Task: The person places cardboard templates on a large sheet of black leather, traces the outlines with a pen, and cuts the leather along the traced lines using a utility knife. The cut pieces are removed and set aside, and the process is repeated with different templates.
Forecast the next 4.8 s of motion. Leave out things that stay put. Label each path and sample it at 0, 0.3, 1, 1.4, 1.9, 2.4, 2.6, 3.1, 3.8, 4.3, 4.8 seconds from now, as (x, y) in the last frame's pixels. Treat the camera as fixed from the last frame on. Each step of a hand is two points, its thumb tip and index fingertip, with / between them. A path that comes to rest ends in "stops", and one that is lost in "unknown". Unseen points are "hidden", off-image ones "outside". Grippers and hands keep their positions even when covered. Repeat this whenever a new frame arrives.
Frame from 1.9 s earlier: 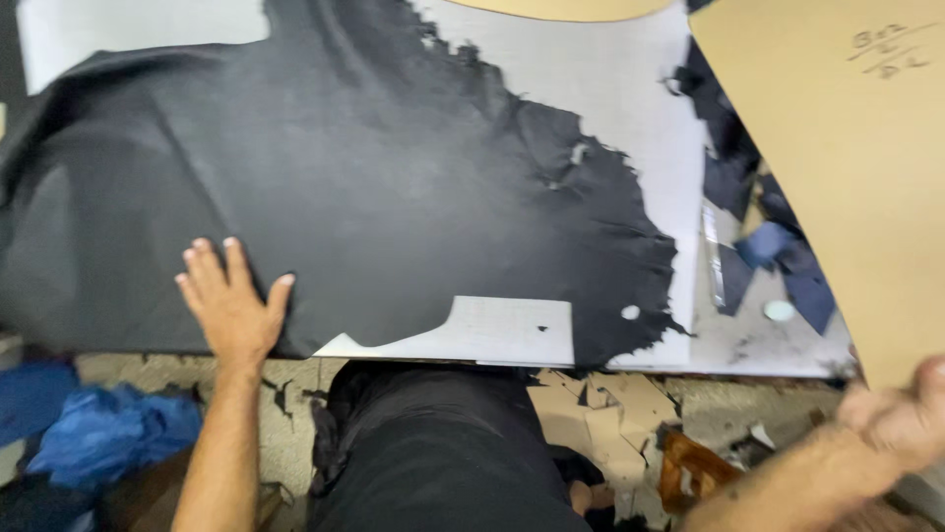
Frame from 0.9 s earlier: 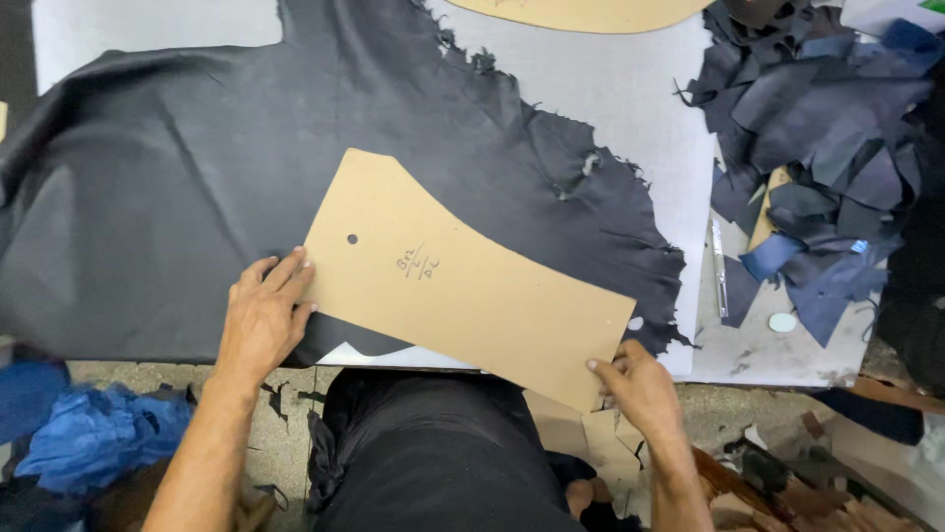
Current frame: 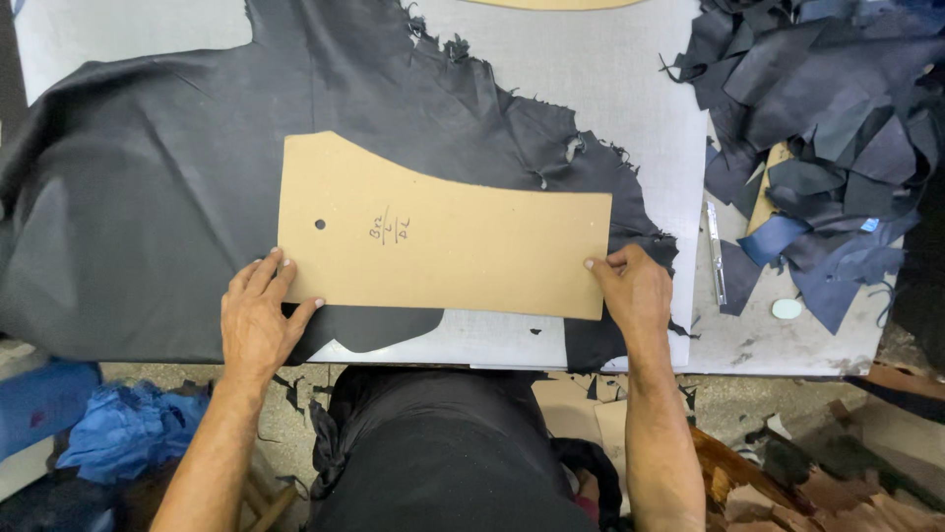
large black leather hide: (258, 177) (258, 177) (270, 173) (266, 176) (287, 168) (279, 172) (276, 160) (267, 176) (275, 185) (272, 164) (265, 185)
left hand: (318, 299)/(290, 260) (474, 302)/(473, 250) (581, 287)/(594, 240) (581, 289)/(593, 241) (578, 288)/(594, 237) (573, 290)/(591, 242) (573, 290)/(589, 242) (583, 282)/(598, 227) (580, 267)/(594, 212) stops
right hand: (590, 256)/(612, 258) (588, 218)/(610, 178) (571, 132)/(583, 133) (558, 177)/(584, 143) (548, 184)/(573, 170) (550, 166)/(572, 168) (542, 169)/(565, 164) (615, 101)/(628, 83) (674, 171)/(684, 182) (646, 181)/(657, 187) (635, 235)/(646, 216)

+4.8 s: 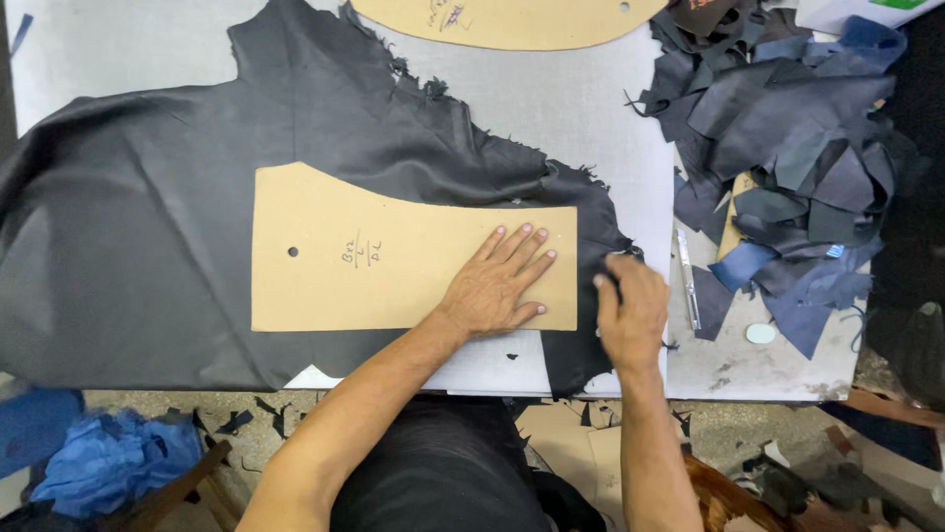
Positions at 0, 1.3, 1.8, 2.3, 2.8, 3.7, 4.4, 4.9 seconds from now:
wide tan cardboard template: (411, 263) (415, 258) (421, 259) (440, 250) (406, 257) (384, 264) (422, 250) (428, 252)
left hand: (542, 310)/(551, 251) (269, 342)/(256, 309) (269, 339)/(252, 306) (289, 414)/(263, 371) (276, 317)/(254, 284) (283, 319)/(263, 287) (292, 310)/(269, 276) (561, 308)/(567, 246)
right hand: (597, 277)/(606, 259) (557, 320)/(582, 288) (565, 318)/(592, 292) (556, 316)/(586, 291) (535, 322)/(563, 295) (438, 410)/(435, 386) (571, 305)/(579, 285) (605, 221)/(624, 227)

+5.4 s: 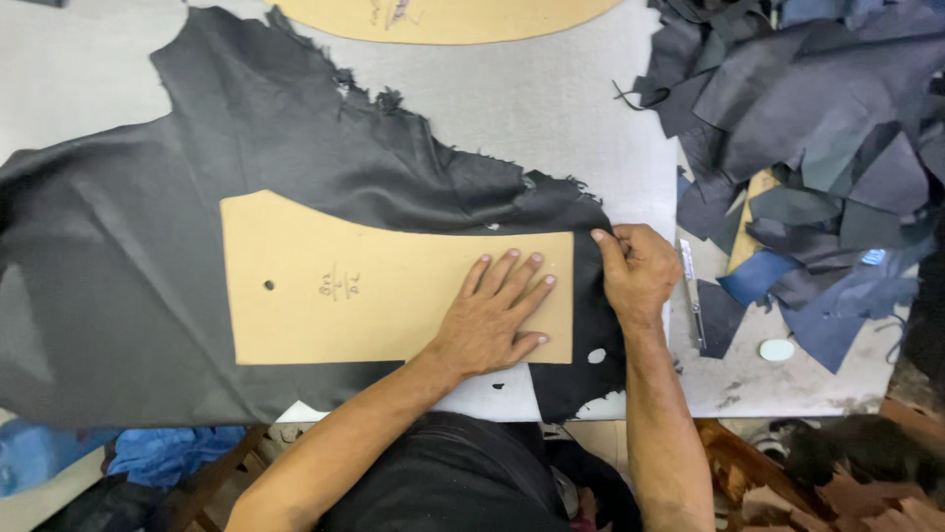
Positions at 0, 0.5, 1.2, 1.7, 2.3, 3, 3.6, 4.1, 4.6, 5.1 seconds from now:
wide tan cardboard template: (396, 293) (396, 293) (388, 302) (378, 294) (384, 292) (388, 309) (443, 274) (381, 285) (392, 285) (394, 283)
left hand: (542, 341)/(546, 278) (540, 342)/(551, 281) (260, 385)/(237, 353) (260, 379)/(239, 349) (260, 380)/(239, 350) (230, 530)/(207, 473) (189, 387)/(169, 364) (259, 366)/(237, 335) (271, 364)/(249, 332) (270, 367)/(248, 333)
right hand: (597, 235)/(613, 237) (571, 347)/(579, 320) (547, 361)/(561, 331) (551, 352)/(563, 320) (542, 345)/(572, 314) (534, 343)/(574, 288) (519, 339)/(558, 288) (558, 342)/(563, 312) (554, 342)/(560, 312) (560, 349)/(565, 320)

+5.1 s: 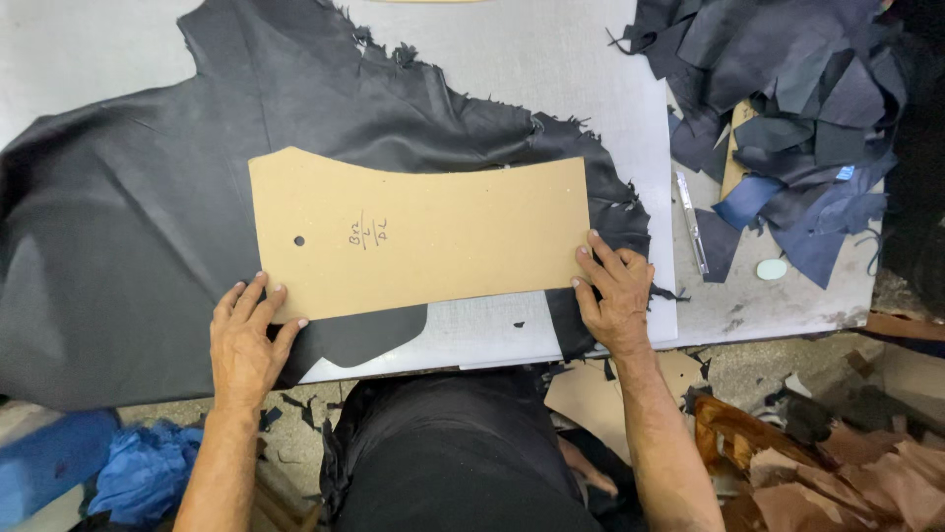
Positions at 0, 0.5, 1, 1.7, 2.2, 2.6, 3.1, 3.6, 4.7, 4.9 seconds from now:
slim silver utility knife: (691, 223) (705, 218) (278, 161) (302, 143) (361, 168) (552, 178) (590, 191) (605, 313) (502, 342) (347, 309)
left hand: (300, 325)/(280, 290) (342, 261)/(297, 210) (351, 256)/(310, 186) (350, 249)/(314, 182) (351, 254)/(302, 181) (357, 265)/(304, 182) (568, 270)/(555, 191) (574, 272)/(564, 187) (435, 252)/(433, 227) (350, 220)/(352, 200)
right hand: (578, 287)/(582, 258) (700, 220)/(704, 208) (324, 167)/(292, 154) (342, 138)/(310, 130) (402, 189)/(374, 164) (595, 201)/(567, 175) (596, 218)/(599, 199) (606, 327)/(609, 311) (502, 351)/(507, 328) (357, 329)/(359, 308)

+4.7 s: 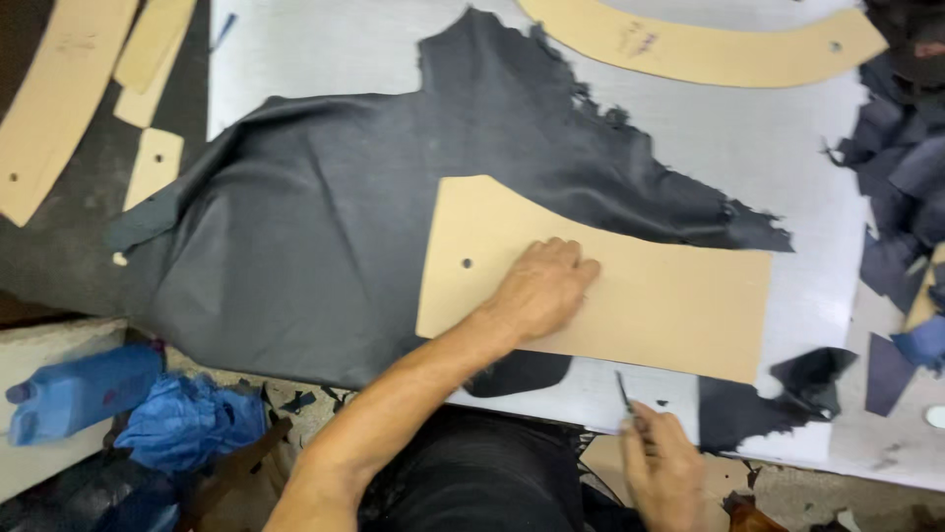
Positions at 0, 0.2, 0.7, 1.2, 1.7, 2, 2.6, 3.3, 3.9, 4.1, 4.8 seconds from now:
wide tan cardboard template: (594, 288) (594, 288) (594, 288) (594, 288) (594, 288) (594, 288) (594, 288) (591, 286) outside outside (363, 5)
slim silver utility knife: (629, 402) (478, 323) (442, 205) (429, 224) (415, 356) (421, 333) (774, 381) (731, 364) (756, 348) (798, 366) (824, 369)
ragged black leather scrap: (797, 387) (797, 387) (797, 387) (797, 387) (797, 387) (797, 387) (777, 387) (839, 371) stops
left hand: (585, 297)/(588, 272) (505, 241)/(511, 223) (500, 253)/(525, 207) (485, 258)/(516, 216) (494, 258)/(543, 227) (483, 255)/(539, 230) (451, 275)/(527, 231) (450, 242)/(449, 226) (330, 27)/(352, 12) (363, 33)/(379, 20) (446, 333)/(458, 296)
right hand: (625, 410)/(634, 389) (480, 345)/(487, 325) (435, 217)/(452, 201) (412, 250)/(433, 231) (422, 370)/(423, 353) (451, 361)/(437, 326) (805, 405)/(776, 368) (733, 356)/(755, 332) (731, 347)/(755, 361) (761, 361)/(777, 365) (779, 366)/(772, 366)

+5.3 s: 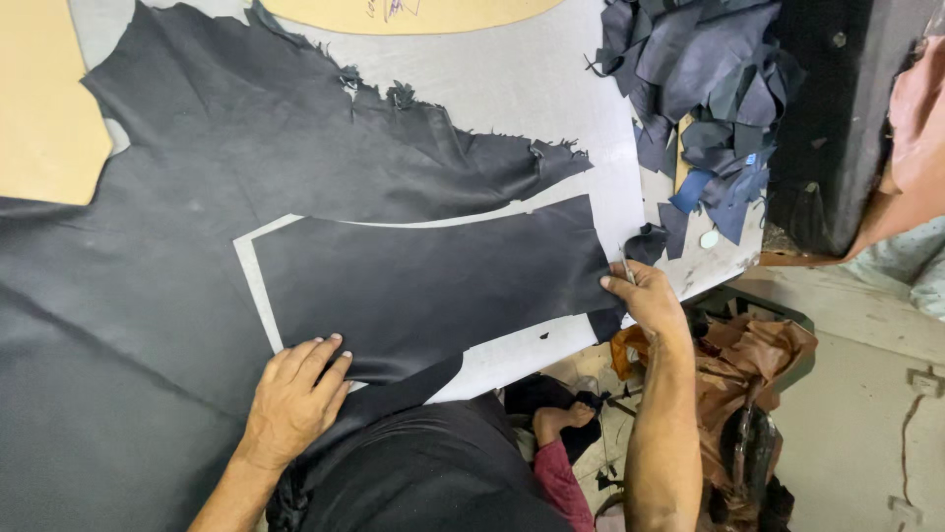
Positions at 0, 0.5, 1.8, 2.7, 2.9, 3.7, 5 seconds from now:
large black leather hide: (185, 273) (185, 273) (185, 273) (145, 280) (140, 277) (187, 275) (208, 306)
slim silver utility knife: (628, 269) (651, 147) (604, 248) (510, 233) (464, 282) (525, 79) (594, 228)
black leather panel with curved edge: (436, 288) (480, 291) outside stops
ragged black leather scrap: (644, 247) (644, 247) (602, 222) (472, 233) (439, 256) hidden hidden
left hand: (348, 379)/(348, 353) (267, 339)/(271, 326) outside (162, 470)/(172, 446) (168, 456)/(182, 441) (233, 464)/(245, 469) (482, 296)/(461, 224)
right hand: (608, 281)/(605, 272) (604, 160)/(613, 156) (587, 255)/(614, 251) (514, 242)/(529, 224) (486, 292)/(485, 277) (519, 97)/(540, 86) (586, 240)/(602, 227)

